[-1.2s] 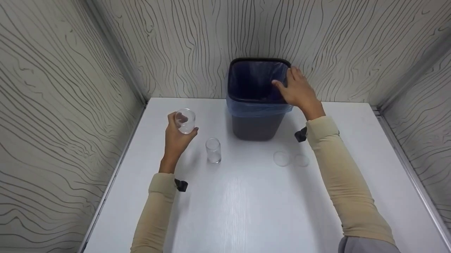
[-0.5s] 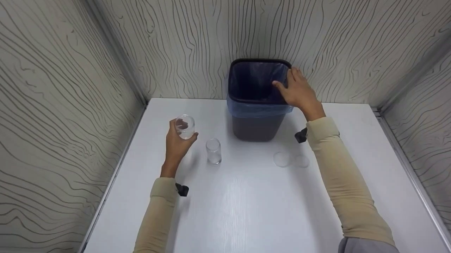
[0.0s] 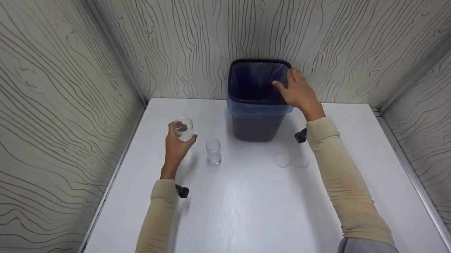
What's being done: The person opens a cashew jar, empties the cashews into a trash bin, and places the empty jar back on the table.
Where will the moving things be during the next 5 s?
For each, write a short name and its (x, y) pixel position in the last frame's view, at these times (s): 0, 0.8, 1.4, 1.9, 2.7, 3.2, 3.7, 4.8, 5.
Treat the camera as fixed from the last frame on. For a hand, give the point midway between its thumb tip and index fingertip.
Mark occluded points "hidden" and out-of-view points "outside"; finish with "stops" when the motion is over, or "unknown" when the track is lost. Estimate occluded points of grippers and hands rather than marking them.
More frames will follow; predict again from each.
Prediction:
clear empty jar: (185, 131) (185, 137) (185, 141) (186, 145) (187, 149) stops
left hand: (195, 135) (196, 141) (196, 145) (196, 150) (196, 153) (196, 154) (197, 155) (195, 153) (194, 152)

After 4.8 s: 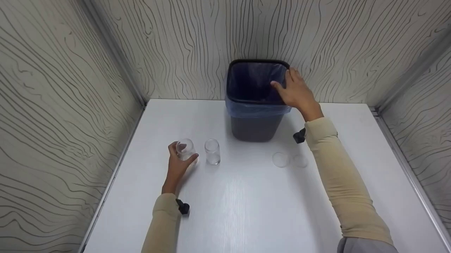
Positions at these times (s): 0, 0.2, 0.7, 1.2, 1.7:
left hand: (194, 154) (193, 153) (193, 147) (195, 141) unknown

